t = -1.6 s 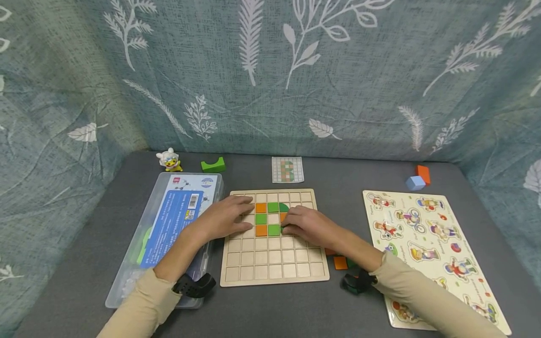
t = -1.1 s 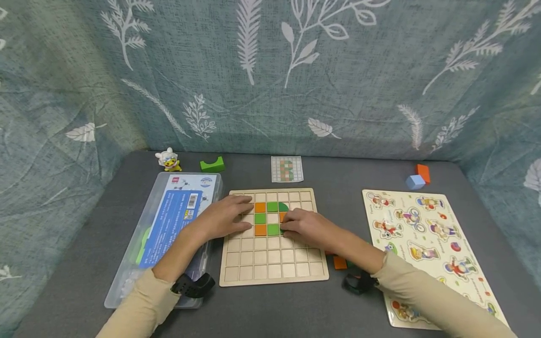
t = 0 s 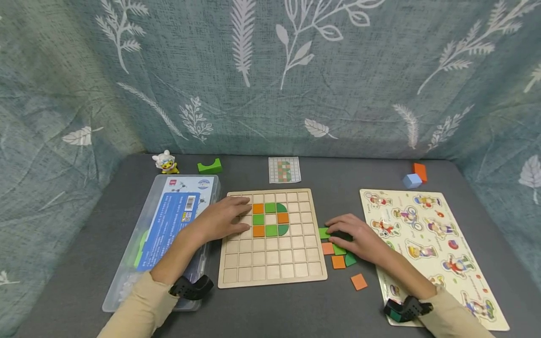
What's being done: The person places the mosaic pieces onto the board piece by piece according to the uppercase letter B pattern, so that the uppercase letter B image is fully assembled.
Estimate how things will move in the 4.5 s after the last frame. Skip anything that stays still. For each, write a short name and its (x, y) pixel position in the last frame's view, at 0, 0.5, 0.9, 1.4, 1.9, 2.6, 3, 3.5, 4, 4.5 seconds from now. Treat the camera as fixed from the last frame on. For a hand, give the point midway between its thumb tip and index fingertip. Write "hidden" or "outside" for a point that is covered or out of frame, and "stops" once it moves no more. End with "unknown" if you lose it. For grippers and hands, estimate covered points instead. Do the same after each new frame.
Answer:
light green square tile: (325, 233) (327, 222) (275, 248) (256, 244) stops
right hand: (316, 235) (315, 228) (269, 249) (248, 247) (254, 247) (316, 249) (312, 250) (309, 245) (263, 244) (258, 240)

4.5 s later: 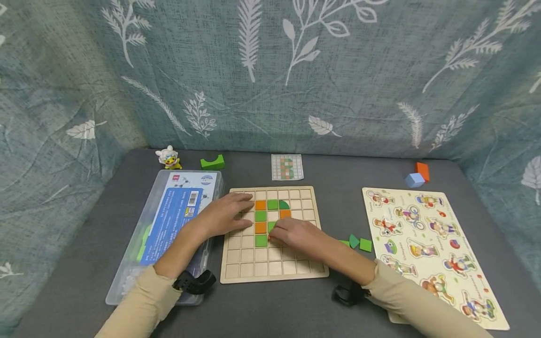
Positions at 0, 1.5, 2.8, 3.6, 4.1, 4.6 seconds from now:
dark green quarter-circle tile: (354, 241) (354, 240) (344, 238) (286, 239) stops
right hand: (261, 237) (337, 238) (332, 236) (274, 237) (275, 238) (314, 243)

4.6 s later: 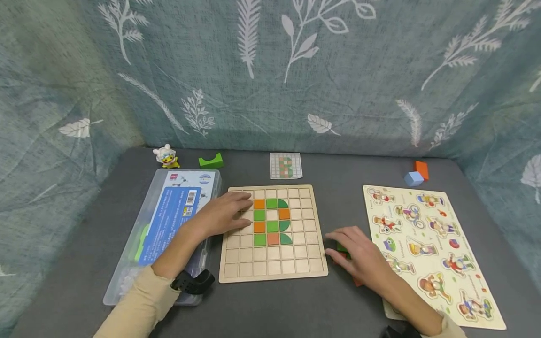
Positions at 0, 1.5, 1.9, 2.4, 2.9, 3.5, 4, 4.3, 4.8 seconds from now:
orange square tile: hidden (328, 258) (280, 260) (258, 253) stops
right hand: (313, 242) (314, 262) (271, 261) (248, 255) (247, 254) (250, 257) (328, 242) (346, 242) (350, 248)

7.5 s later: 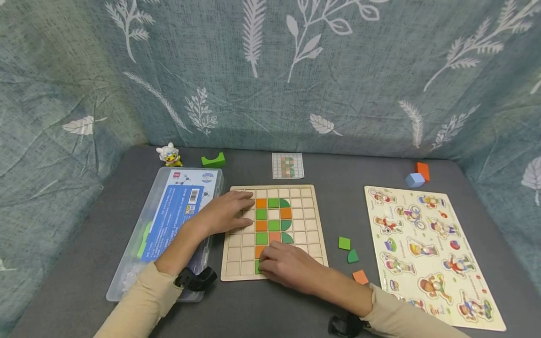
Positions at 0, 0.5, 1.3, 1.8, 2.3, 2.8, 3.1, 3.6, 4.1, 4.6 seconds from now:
salmon orange square tile: (360, 277) (360, 277) (359, 277) (360, 277) (360, 277) (295, 269) (279, 265) stops
right hand: (252, 267) (278, 266) (345, 267) (349, 272) (347, 278) (285, 268) (268, 266) (264, 265) (281, 257) (332, 235)

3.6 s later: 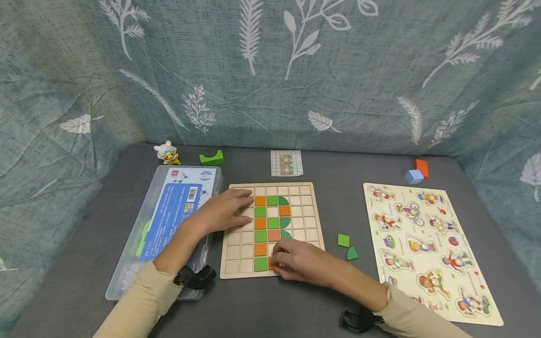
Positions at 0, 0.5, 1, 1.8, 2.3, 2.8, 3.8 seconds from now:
light green square tile: (343, 240) (343, 240) (343, 240) (343, 240) (293, 246) (286, 250) (287, 248)
right hand: (263, 263) (280, 255) (330, 233) (323, 238) (278, 246) (269, 251) (281, 252)

